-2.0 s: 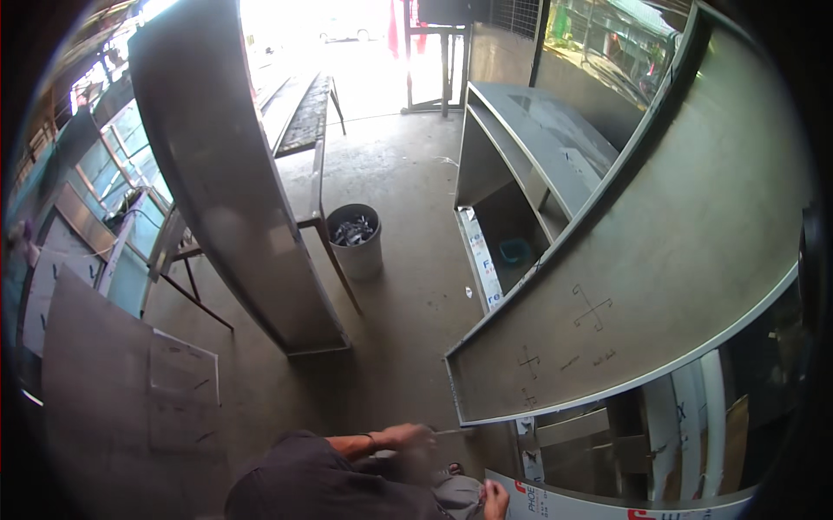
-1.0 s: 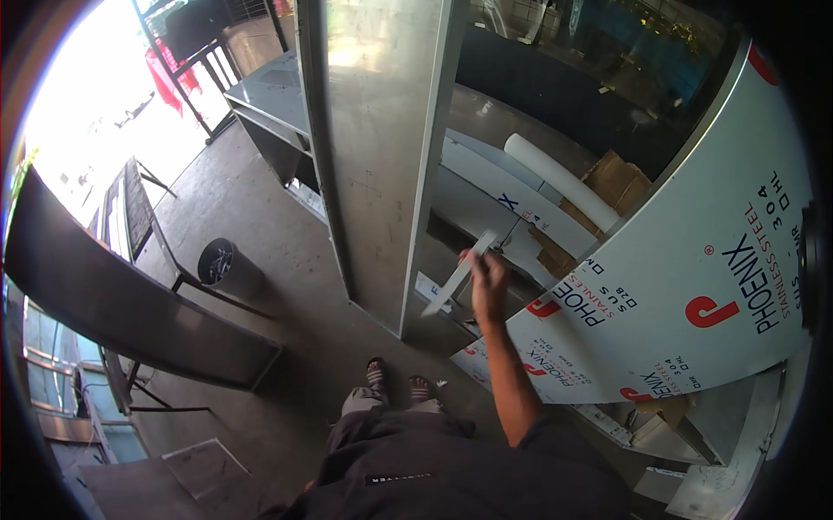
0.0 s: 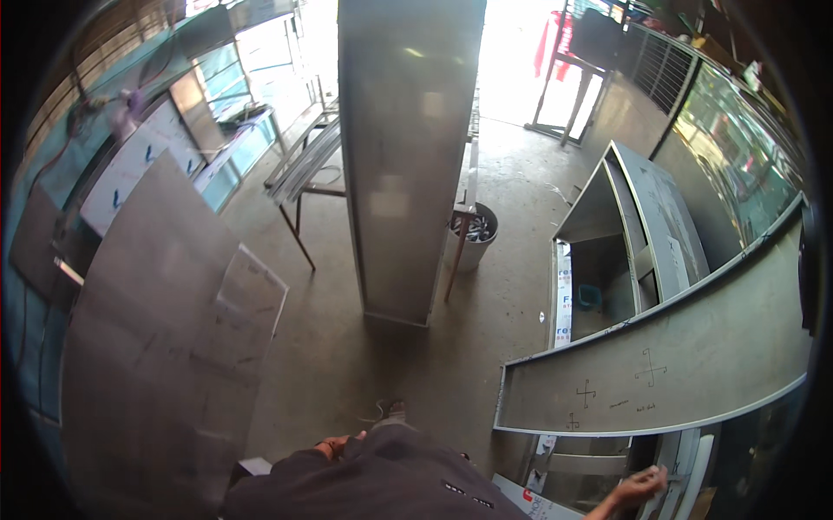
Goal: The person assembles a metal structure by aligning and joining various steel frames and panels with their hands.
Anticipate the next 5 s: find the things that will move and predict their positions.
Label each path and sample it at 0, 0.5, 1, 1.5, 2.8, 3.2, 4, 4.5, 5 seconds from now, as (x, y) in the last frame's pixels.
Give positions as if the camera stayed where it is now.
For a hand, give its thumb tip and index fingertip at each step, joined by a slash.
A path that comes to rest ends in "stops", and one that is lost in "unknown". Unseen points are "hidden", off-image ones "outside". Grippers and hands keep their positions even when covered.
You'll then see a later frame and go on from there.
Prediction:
pointed flat metal strip blade: (661, 478) (524, 443) (555, 447) hidden (537, 306) (399, 257) (279, 219) (272, 175) (276, 180)
left hand: (364, 434)/(361, 445) (358, 384)/(358, 402) (404, 328)/(392, 337) (482, 317)/(472, 331) (366, 251)/(363, 255) (392, 252)/(386, 248) (286, 209)/(286, 219) (281, 173)/(278, 179) (283, 173)/(287, 180)
right hand: (657, 467)/(664, 469) (521, 438)/(524, 434) (564, 440)/(557, 442) outside (538, 312)/(543, 317) (410, 254)/(411, 255) (341, 180)/(351, 182) (352, 78)/(372, 78) (366, 76)/(373, 84)

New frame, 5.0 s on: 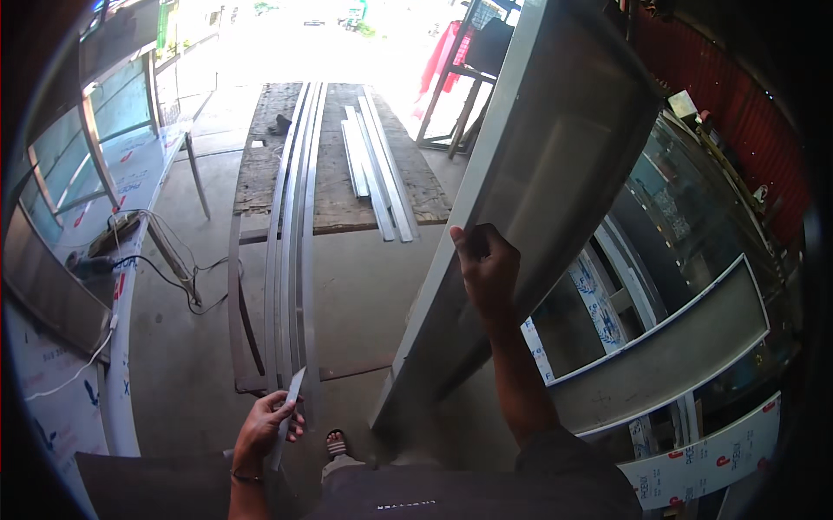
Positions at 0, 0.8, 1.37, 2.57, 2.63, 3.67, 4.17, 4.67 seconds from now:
pointed flat metal strip blade: (286, 413) (271, 388) (275, 371) (238, 324) (230, 329) (253, 353) (444, 34) (485, 6)
left hand: (293, 400)/(299, 402) (277, 387)/(283, 377) (276, 375)/(283, 363) (250, 313)/(248, 326) (240, 325)/(239, 337) (253, 347)/(252, 357) (443, 23)/(452, 22) outside
right hand: (455, 229)/(470, 246) (514, 210)/(527, 206) outside (332, 423)/(327, 419) (334, 410)/(332, 409) (310, 381)/(326, 377) outside outside

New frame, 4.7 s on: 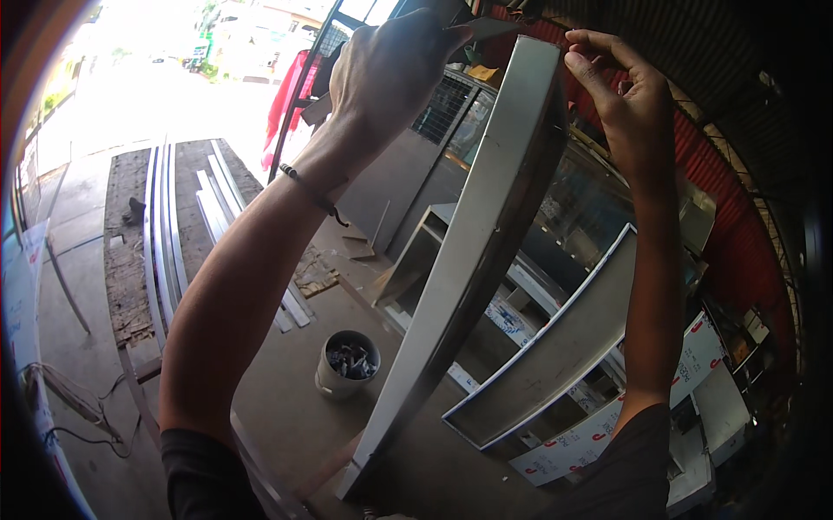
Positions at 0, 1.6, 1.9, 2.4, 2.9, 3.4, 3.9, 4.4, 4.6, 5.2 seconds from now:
pointed flat metal strip blade: (410, 58) (391, 51) (389, 54) (393, 65) (390, 67) (388, 67) (398, 64) (397, 64) (397, 61) (390, 59)
long strip of gray protective film: (462, 247) (462, 247) (462, 247) (462, 247) (462, 247) (462, 247) (458, 251) (455, 255) (453, 258) (450, 260)
left hand: (463, 37)/(441, 34) (451, 26)/(440, 28) (458, 25)/(437, 30) (467, 42)/(436, 44) (454, 38)/(432, 49) (455, 35)/(434, 47) (469, 43)/(446, 41) (465, 45)/(449, 45) (461, 47)/(452, 43) (452, 58)/(455, 43)
right hand: (571, 55)/(565, 37) (559, 59)/(558, 42) (555, 58)/(559, 43) (558, 60)/(556, 42) (558, 57)/(557, 41) (556, 55)/(560, 44) (557, 58)/(560, 49) (558, 57)/(559, 47) (559, 56)/(560, 44) (554, 69)/(550, 52)

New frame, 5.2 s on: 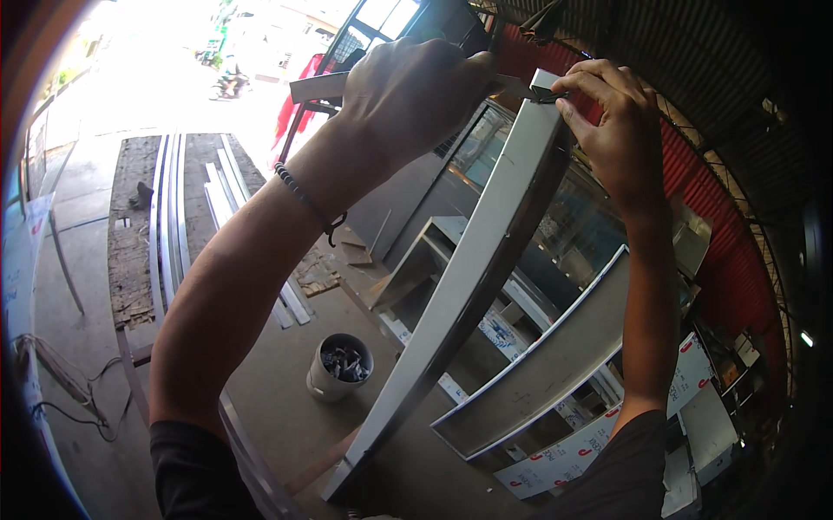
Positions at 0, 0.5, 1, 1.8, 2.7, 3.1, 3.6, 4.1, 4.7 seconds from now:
pointed flat metal strip blade: (423, 78) (386, 100) (329, 180) (370, 288) (378, 150) (370, 178) (348, 238) (343, 264) (352, 256)
long strip of gray protective film: (465, 260) (463, 263) (457, 282) (458, 299) (457, 302) (454, 302) (455, 305) (456, 305) (476, 293)
left hand: (478, 83)/(481, 70) (451, 80)/(428, 80) (369, 156)/(341, 189) (409, 283)/(388, 290) (464, 161)/(437, 137) (455, 193)/(428, 168) (430, 250)/(400, 227) (414, 261)/(380, 254) (426, 262)/(402, 239)
right hand: (564, 99)/(562, 84) (549, 87)/(553, 79) (521, 154)/(525, 153) (440, 349)/(445, 346) (442, 350)/(449, 346) (442, 351)/(447, 347) (448, 353)/(454, 351) (445, 352)/(451, 348) (483, 315)/(491, 310)

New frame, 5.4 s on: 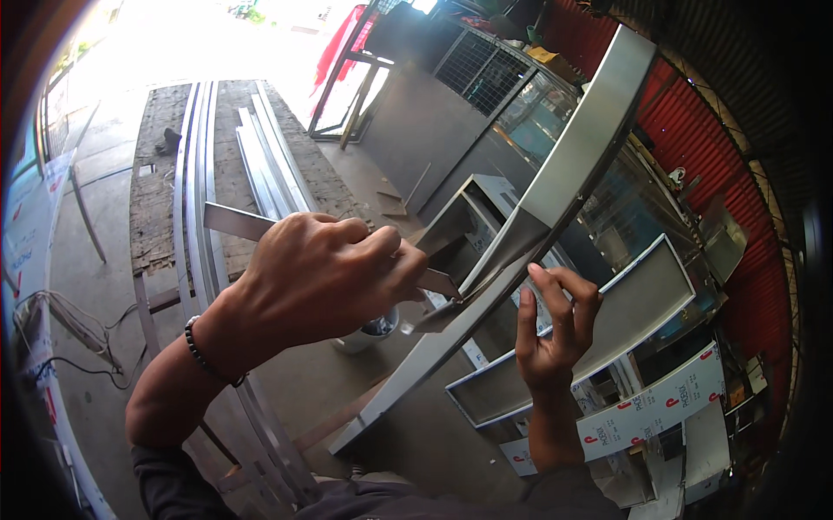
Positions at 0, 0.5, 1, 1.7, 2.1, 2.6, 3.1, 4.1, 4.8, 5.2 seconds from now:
pointed flat metal strip blade: (336, 250) (295, 315) (302, 420) (343, 513) outside outside outside (372, 433) (370, 429) (356, 469)
long strip of gray protective film: (471, 286) (447, 328) (411, 385) (375, 441) (352, 463) (343, 482) (332, 482) (402, 446) (400, 454) (374, 444)
left hand: (411, 286)/(386, 260) (357, 357)/(328, 325) (345, 381)/(346, 388) (365, 498)/(363, 507) outside outside outside (381, 420)/(377, 420) (374, 419)/(369, 421) (362, 460)/(356, 461)
right hand: (524, 291)/(533, 271) (483, 322)/(472, 312) (406, 427)/(395, 419) outside outside/(359, 511) (357, 424)/(352, 438) (345, 452)/(341, 469) (400, 454)/(399, 466) (389, 465)/(390, 476) (376, 453)/(371, 459)

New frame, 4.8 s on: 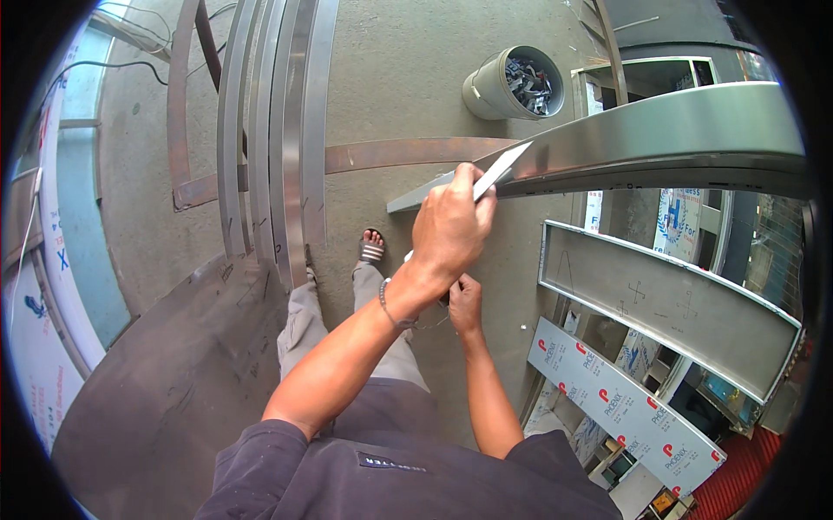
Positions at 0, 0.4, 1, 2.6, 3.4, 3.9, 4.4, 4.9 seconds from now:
pointed flat metal strip blade: (471, 198) (403, 247) (380, 258) (339, 287) (388, 210) (386, 210) (391, 216) (393, 217)
long strip of gray protective film: (471, 260) (451, 225) (443, 231) (382, 233) (359, 257) (357, 242) (358, 239) (360, 234)
left hand: (489, 184)/(477, 184) (421, 239)/(412, 235) (396, 248)/(392, 251) (340, 282)/(329, 286) (417, 197)/(404, 197) (416, 197)/(405, 198) (421, 204)/(409, 204) (415, 207)/(408, 205)
right hand: (448, 266)/(437, 281) (447, 240)/(432, 244) (410, 264)/(404, 276) (371, 258)/(371, 254) (391, 262)/(392, 259) (383, 257)/(386, 253) (381, 255)/(390, 240) (381, 255)/(389, 243)

